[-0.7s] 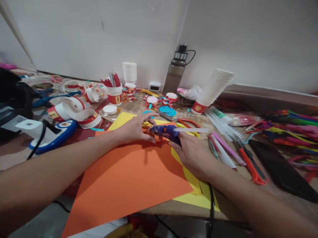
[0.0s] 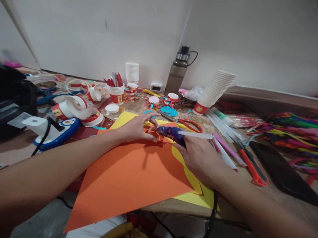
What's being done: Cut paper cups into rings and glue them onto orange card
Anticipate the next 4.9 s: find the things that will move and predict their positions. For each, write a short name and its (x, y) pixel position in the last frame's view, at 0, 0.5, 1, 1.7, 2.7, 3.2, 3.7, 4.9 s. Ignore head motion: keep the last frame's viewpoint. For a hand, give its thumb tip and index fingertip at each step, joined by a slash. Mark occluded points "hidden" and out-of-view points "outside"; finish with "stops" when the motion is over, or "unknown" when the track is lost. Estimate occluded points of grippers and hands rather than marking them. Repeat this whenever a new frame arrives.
blue hot glue gun: (174, 134) (173, 134) (172, 134) (171, 132) (174, 130) (181, 130) (186, 128) (202, 121)
orange card sheet: (131, 176) (131, 176) (131, 176) (131, 176) (131, 176) (131, 176) (132, 167) (158, 181)
red paper cup ring: (157, 135) (156, 135) (156, 135) (156, 135) (156, 135) (156, 136) (154, 135) (144, 128)
left hand: (157, 140)/(162, 116) (157, 141)/(161, 116) (157, 141)/(161, 116) (157, 141)/(161, 116) (157, 141)/(162, 114) (156, 132)/(160, 116) (146, 130)/(145, 124) (135, 140)/(135, 137)
right hand: (176, 141)/(174, 136) (176, 141)/(172, 135) (174, 142)/(172, 137) (173, 140)/(172, 137) (175, 139)/(175, 134) (180, 140)/(179, 134) (185, 139)/(183, 130) (199, 134)/(194, 117)

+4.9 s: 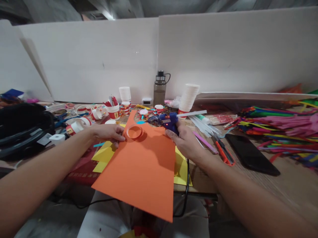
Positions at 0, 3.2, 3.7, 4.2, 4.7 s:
blue hot glue gun: (169, 121) (154, 118) (148, 125) (149, 125) (145, 127)
orange card sheet: (141, 165) (149, 161) stops
left hand: (127, 142)/(128, 141) (137, 134)/(139, 121) (135, 138)/(140, 121) stops
right hand: (167, 130)/(165, 120) (153, 125)/(153, 122) (150, 131)/(151, 128) (150, 132)/(152, 128) (146, 133)/(147, 129)

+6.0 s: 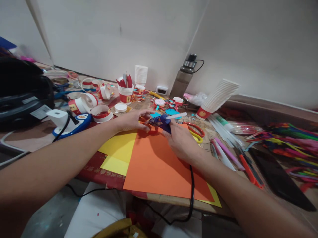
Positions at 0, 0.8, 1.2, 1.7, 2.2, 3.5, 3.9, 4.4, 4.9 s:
blue hot glue gun: (163, 122) (165, 122) (165, 122) (165, 123) (162, 123) (169, 124) (171, 123) stops
right hand: (163, 130)/(164, 123) (166, 131)/(167, 125) (167, 133)/(167, 126) (167, 133)/(167, 127) (163, 131)/(163, 124) (171, 134)/(171, 129) stops

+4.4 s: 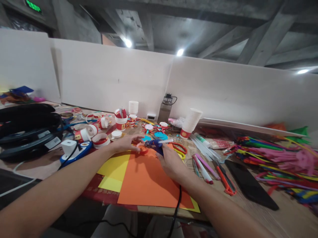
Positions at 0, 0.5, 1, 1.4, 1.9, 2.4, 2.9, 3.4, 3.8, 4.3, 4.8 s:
left hand: (140, 151)/(145, 138) (140, 151)/(145, 138) (140, 151)/(145, 138) (140, 150)/(145, 137) (140, 151)/(146, 138) (140, 151)/(146, 138) (140, 151)/(145, 138) (140, 151)/(146, 138) (140, 151)/(146, 138) (138, 135)/(141, 134) (134, 143)/(139, 140)

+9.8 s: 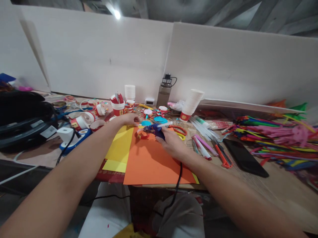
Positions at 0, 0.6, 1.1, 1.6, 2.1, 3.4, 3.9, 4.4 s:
blue hot glue gun: (156, 130) (156, 129) (157, 129) (161, 123) (168, 119) (165, 124) (164, 127) (163, 129)
orange card sheet: (155, 159) (155, 159) (155, 158) (154, 150) (160, 144) (167, 137) stops
red paper cup ring: (144, 134) (144, 134) (144, 134) (139, 127) (145, 127) (147, 134) stops
left hand: (137, 126)/(139, 123) (137, 125)/(137, 123) (137, 121)/(136, 121) (135, 114)/(132, 112) (135, 115)/(131, 113) (147, 139)/(152, 122) stops
right hand: (157, 137)/(156, 131) (157, 137)/(156, 131) (158, 136)/(157, 131) (161, 130)/(160, 125) (166, 127)/(165, 119) (166, 131)/(164, 124) (164, 134)/(163, 129) (163, 136)/(162, 130)

